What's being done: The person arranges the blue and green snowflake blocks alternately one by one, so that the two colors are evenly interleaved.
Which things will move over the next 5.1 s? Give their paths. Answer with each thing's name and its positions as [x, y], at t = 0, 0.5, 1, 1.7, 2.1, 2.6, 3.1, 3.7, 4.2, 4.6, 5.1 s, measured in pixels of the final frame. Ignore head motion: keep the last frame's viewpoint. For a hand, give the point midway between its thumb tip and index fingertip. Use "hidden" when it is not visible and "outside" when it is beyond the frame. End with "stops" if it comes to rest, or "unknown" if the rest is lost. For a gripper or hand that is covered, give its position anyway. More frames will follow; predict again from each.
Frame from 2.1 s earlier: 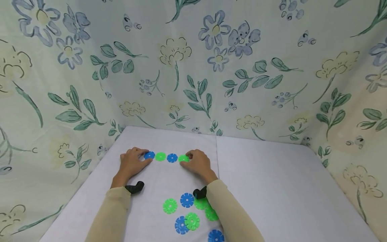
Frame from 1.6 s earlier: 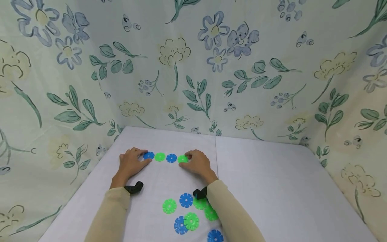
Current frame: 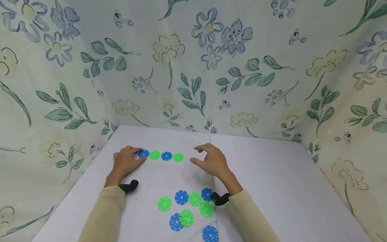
right hand: [195, 155] [205, 158] [215, 169] [212, 184] [211, 191] [212, 193] [211, 195] stops

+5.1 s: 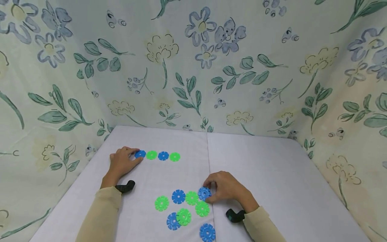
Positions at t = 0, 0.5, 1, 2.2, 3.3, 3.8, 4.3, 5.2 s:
blue snowflake block: [204, 194] [204, 192] [203, 187] [194, 158] [187, 154] [186, 156] [186, 158] [186, 159]
right hand: [208, 195] [208, 194] [207, 189] [197, 160] [190, 156] [190, 157] stops

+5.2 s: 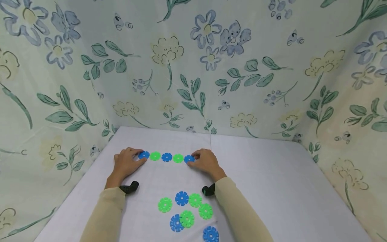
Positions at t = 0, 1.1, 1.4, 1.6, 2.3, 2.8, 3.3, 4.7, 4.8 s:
right hand: [193, 161] [196, 159] [199, 157] [199, 157] [204, 173] [208, 184] [212, 195] [211, 212] [211, 212]

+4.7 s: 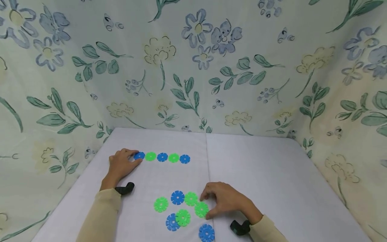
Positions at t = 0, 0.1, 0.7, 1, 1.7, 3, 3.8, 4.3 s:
green snowflake block: [201, 209] [201, 209] [201, 210] [201, 210] [201, 209] [200, 172] [195, 154] [195, 156]
right hand: [206, 210] [206, 210] [204, 211] [203, 212] [204, 211] [203, 173] [199, 155] [199, 157]

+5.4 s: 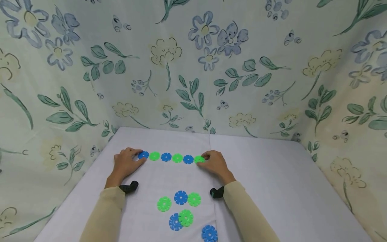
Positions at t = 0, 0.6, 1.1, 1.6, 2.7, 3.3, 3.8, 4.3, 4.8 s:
right hand: [203, 161] [203, 162] [203, 162] [203, 161] [193, 169] [188, 180] [184, 191] [183, 196] [182, 200]

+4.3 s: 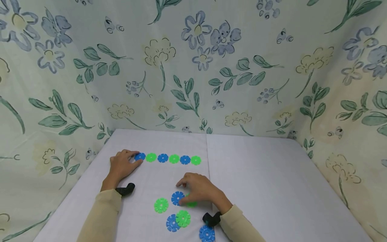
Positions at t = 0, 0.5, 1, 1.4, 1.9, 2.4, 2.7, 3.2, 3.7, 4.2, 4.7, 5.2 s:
blue snowflake block: [178, 198] [178, 198] [178, 198] [178, 199] [178, 198] [179, 193] [184, 181] [196, 161] [200, 157] [204, 156] [206, 159] [207, 160]
right hand: [180, 197] [179, 200] [179, 201] [179, 201] [179, 201] [181, 195] [186, 184] [198, 163] [202, 158] [207, 157] [209, 160] [209, 161]

